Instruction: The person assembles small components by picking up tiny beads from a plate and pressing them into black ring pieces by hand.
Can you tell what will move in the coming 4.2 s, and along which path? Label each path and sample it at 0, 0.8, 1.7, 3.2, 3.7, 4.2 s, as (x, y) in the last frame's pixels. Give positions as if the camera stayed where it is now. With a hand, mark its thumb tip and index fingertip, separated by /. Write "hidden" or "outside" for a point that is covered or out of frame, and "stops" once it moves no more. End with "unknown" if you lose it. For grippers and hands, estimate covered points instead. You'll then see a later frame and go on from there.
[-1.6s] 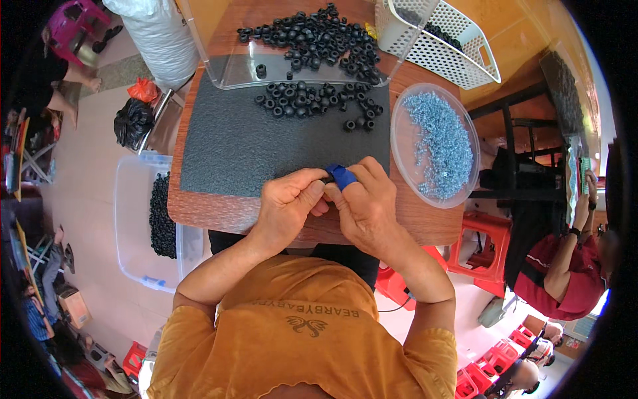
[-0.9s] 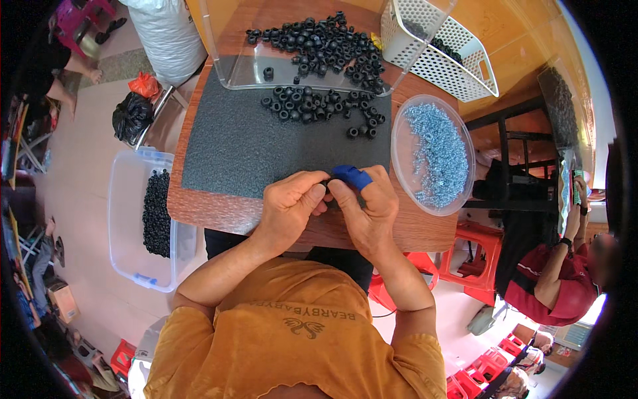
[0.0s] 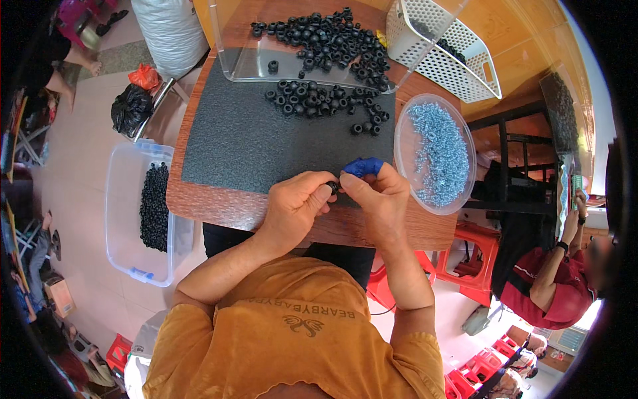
right hand: (345, 178)/(346, 174) (347, 187)/(351, 177) (344, 186)/(350, 180) (341, 197)/(350, 189) (328, 208)/(344, 182) (329, 200)/(344, 185)

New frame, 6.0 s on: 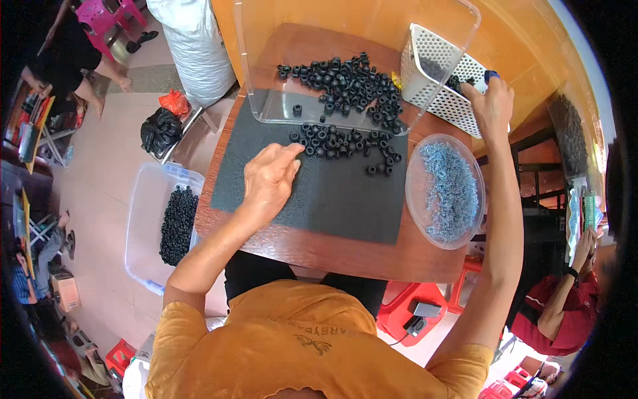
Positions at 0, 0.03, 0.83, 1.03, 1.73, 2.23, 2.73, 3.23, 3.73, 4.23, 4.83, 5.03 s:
black ring piece: hidden hidden hidden (316, 187) (326, 211) (327, 213) (331, 215) (341, 217) (342, 214) (344, 224) (338, 212) (338, 213)
tiny silvery-blue bead: hidden hidden hidden hidden hidden hidden hidden hidden (368, 218) (348, 225) (344, 216) (342, 214)
left hand: (295, 165)/(298, 151) (297, 163)/(302, 149) (300, 174)/(304, 161) (316, 194)/(314, 181) (326, 203)/(334, 204) (327, 206)/(333, 207) (329, 211)/(334, 210) (337, 215)/(342, 212) (339, 213)/(347, 209) (345, 228)/(350, 214) (336, 214)/(343, 204) (336, 214)/(343, 203)
right hand: (465, 87)/(481, 87) (468, 82)/(484, 83) (393, 182)/(399, 179) (368, 201)/(376, 194) (374, 217)/(384, 212) (433, 197)/(441, 199) (424, 204)/(432, 205) (421, 201)/(428, 202) (376, 227)/(386, 224) (353, 226)/(359, 230) (348, 210)/(351, 217) (346, 212)/(349, 217)

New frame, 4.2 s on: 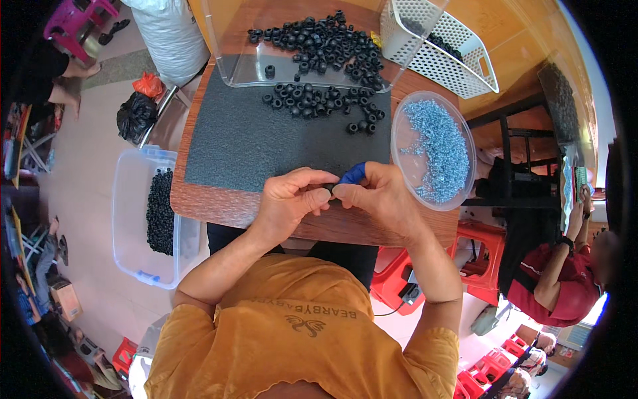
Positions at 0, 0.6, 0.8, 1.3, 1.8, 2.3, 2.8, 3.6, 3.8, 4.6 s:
black ring piece: (329, 189) (321, 176) (322, 176) (318, 170) (314, 164) (313, 165) (316, 169) (313, 165) (315, 168) (327, 187)
black ring piece: hidden hidden hidden hidden (338, 137) (319, 172) (321, 178) (321, 179) (324, 181) (336, 188)
tiny silvery-blue bead: (333, 189) (328, 180) (326, 177) (322, 170) (318, 164) hidden hidden (319, 171) (323, 173) hidden
left hand: (330, 192)/(335, 178) (319, 178)/(326, 166) (319, 178)/(326, 166) (313, 170)/(323, 163) (309, 163)/(318, 157) (310, 164)/(315, 156) (314, 171)/(318, 161) (308, 167)/(312, 159) (311, 170)/(314, 160) (325, 189)/(330, 177)
right hand: (338, 190)/(346, 194) (331, 172)/(335, 180) (329, 174)/(333, 180) (352, 114)/(365, 112) (344, 143)/(352, 133) (323, 181)/(329, 168) (323, 186)/(332, 172) (322, 191)/(336, 181) (325, 190)/(337, 184) (342, 190)/(343, 186)

